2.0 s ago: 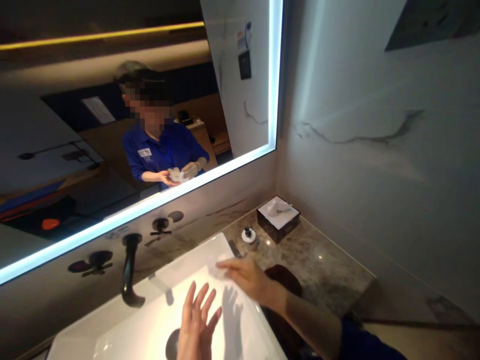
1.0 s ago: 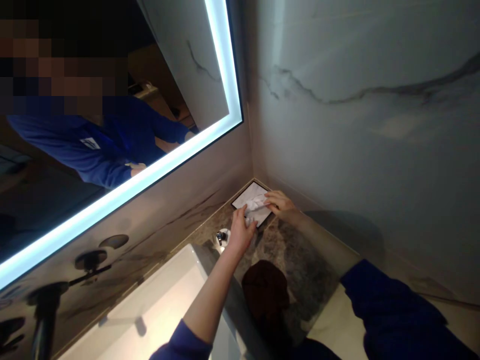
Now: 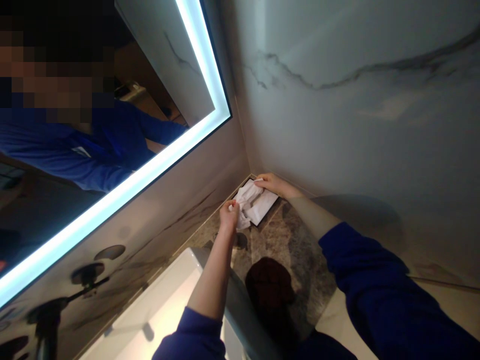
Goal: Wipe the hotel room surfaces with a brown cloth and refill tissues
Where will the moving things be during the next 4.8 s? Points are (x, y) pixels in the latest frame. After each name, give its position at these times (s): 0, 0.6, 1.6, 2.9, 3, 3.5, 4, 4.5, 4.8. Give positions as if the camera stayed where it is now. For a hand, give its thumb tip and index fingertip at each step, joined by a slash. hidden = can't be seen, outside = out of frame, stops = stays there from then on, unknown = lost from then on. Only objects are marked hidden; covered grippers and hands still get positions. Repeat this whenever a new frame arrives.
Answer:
white tissue sheet: (247, 200) (248, 199) (251, 196) (257, 192) (258, 194) (253, 192) (251, 199) stops
left hand: (238, 204)/(237, 202) (240, 205)/(240, 203) (251, 210)/(251, 207) (249, 203)/(248, 199) (250, 205)/(248, 199) (250, 205)/(252, 205) (252, 207)/(249, 191) (249, 202)/(249, 201) (251, 202)/(251, 201)
right hand: (254, 184)/(256, 187) (255, 192)/(256, 191) (253, 194)/(257, 194) (267, 171)/(266, 164) (274, 179)/(273, 178) (259, 205)/(254, 191) (254, 202)/(251, 201) (258, 197)/(253, 197) (256, 200)/(251, 197)

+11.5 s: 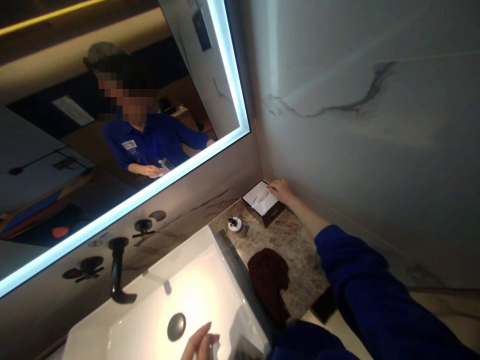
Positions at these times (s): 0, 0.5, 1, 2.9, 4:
dark brown cloth: (269, 280) (269, 280) (270, 278) (260, 298) (260, 298)
right hand: (271, 190)/(267, 189) (270, 188)/(267, 185) (261, 298)/(251, 279) (277, 209)/(284, 198) (230, 224)/(223, 223)

